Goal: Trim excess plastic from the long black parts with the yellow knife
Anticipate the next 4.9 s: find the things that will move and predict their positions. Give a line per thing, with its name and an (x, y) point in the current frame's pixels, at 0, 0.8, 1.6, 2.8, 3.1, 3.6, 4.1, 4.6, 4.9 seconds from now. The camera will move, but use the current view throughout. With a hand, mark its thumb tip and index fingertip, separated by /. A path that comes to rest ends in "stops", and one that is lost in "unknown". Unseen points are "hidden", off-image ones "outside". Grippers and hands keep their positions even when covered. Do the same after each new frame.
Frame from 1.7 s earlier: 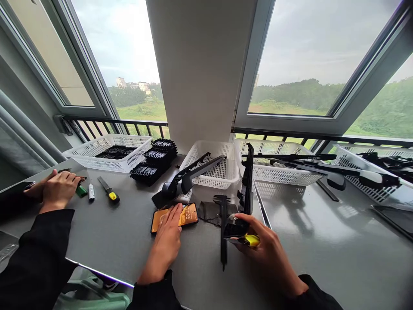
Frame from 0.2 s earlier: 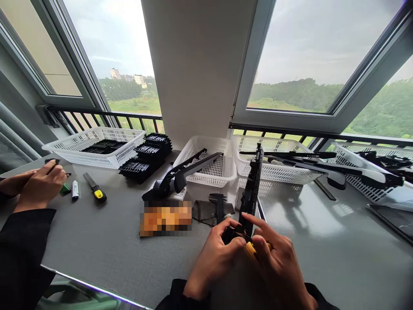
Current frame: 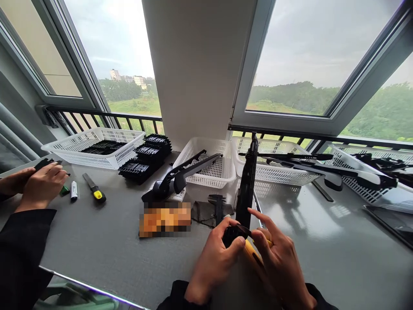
long black plastic part: (247, 185) (240, 169) (291, 142) (262, 148) (253, 147) (214, 153) (192, 174) (179, 158) (170, 145)
left hand: (245, 237)/(242, 231) (245, 227)/(244, 221) (246, 231)/(250, 228) (229, 230)/(238, 219) (231, 231)/(238, 217) (238, 225)/(236, 214) (235, 219)/(230, 213) (236, 222)/(230, 215) (235, 224)/(231, 215)
right hand: (250, 228)/(246, 212) (247, 225)/(247, 226) (245, 232)/(245, 240) (241, 231)/(248, 245) (243, 231)/(247, 242) (249, 228)/(251, 242) (255, 230)/(253, 240) (249, 230)/(252, 245) (248, 230)/(253, 245)

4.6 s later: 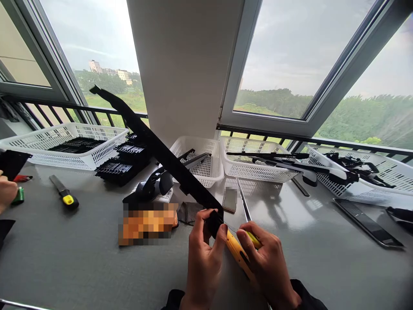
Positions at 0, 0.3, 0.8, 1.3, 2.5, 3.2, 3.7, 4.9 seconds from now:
long black plastic part: (165, 158) (154, 143) (153, 139) (203, 143) (229, 151) (225, 153) (211, 154) (169, 167)
small yellow knife: (251, 238) (251, 237) (249, 239) (249, 239) (247, 230) (245, 230) (241, 233) (262, 248)
left hand: (223, 222)/(217, 216) (222, 224)/(218, 215) (221, 224)/(218, 215) (230, 232)/(230, 219) (234, 238)/(236, 228) (234, 237)/(235, 226) (233, 234)/(232, 224) (233, 236)/(224, 230)
right hand: (236, 229)/(239, 244) (235, 229)/(240, 244) (235, 229)/(239, 245) (235, 231)/(239, 245) (247, 226)/(252, 251) (248, 227)/(252, 251) (242, 228)/(251, 252) (247, 237)/(253, 254)

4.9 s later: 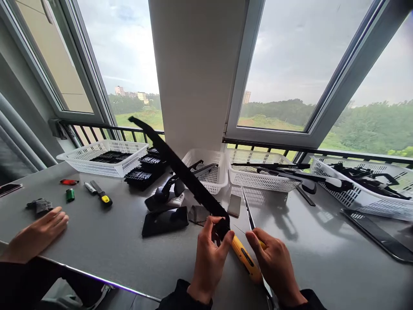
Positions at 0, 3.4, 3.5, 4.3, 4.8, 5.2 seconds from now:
long black plastic part: (183, 173) (245, 117) (245, 118) (249, 120) (244, 125) (242, 128)
left hand: (233, 230)/(227, 226) (241, 130)/(239, 135) (240, 132)/(236, 137) (245, 134)/(240, 137) (246, 146)/(237, 142) (245, 150)/(237, 144)
right hand: (245, 231)/(253, 251) (247, 143)/(246, 165) (243, 143)/(247, 165) (252, 136)/(250, 163) (251, 138)/(246, 164) (245, 144)/(241, 166)

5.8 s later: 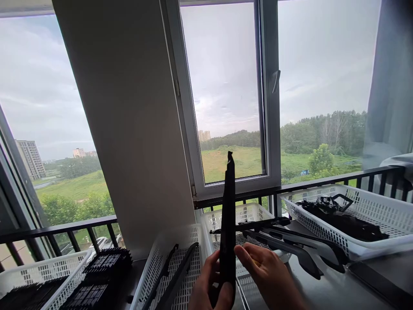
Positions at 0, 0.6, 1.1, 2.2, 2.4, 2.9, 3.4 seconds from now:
long black plastic part: (228, 226) (234, 231) (223, 222) (229, 247) (223, 249) (216, 239) (214, 230)
left hand: (227, 277)/(223, 251) (230, 288)/(227, 257) (224, 276)/(218, 242) (229, 269)/(228, 254) (224, 269)/(220, 248) (215, 256)/(213, 244) (213, 261)/(207, 246)
right hand: (231, 248)/(243, 272) (240, 243)/(252, 269) (231, 251)/(250, 276) (230, 255)/(249, 277) (225, 263)/(246, 287) (225, 253)/(238, 283) (224, 258)/(229, 290)

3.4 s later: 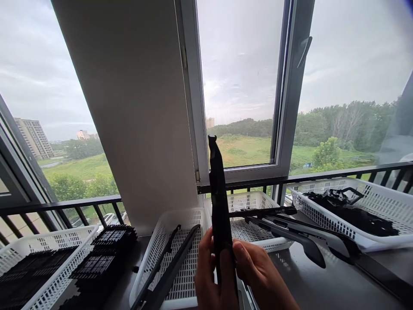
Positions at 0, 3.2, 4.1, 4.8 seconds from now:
long black plastic part: (220, 215) hidden (250, 223) (215, 213)
right hand: (231, 243)/(233, 272) (234, 247)/(232, 279) (250, 232)/(261, 259) (217, 252)/(234, 271)

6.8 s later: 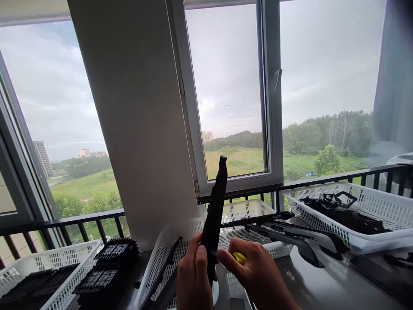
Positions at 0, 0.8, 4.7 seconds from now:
long black plastic part: (214, 217) (231, 221) (214, 233)
small yellow knife: (237, 257) (255, 244) (254, 255)
left hand: (197, 241)/(210, 236) (224, 240)/(225, 231) (221, 244)/(212, 231)
right hand: (214, 249)/(235, 268) (232, 229)/(246, 254) (235, 245)/(246, 267)

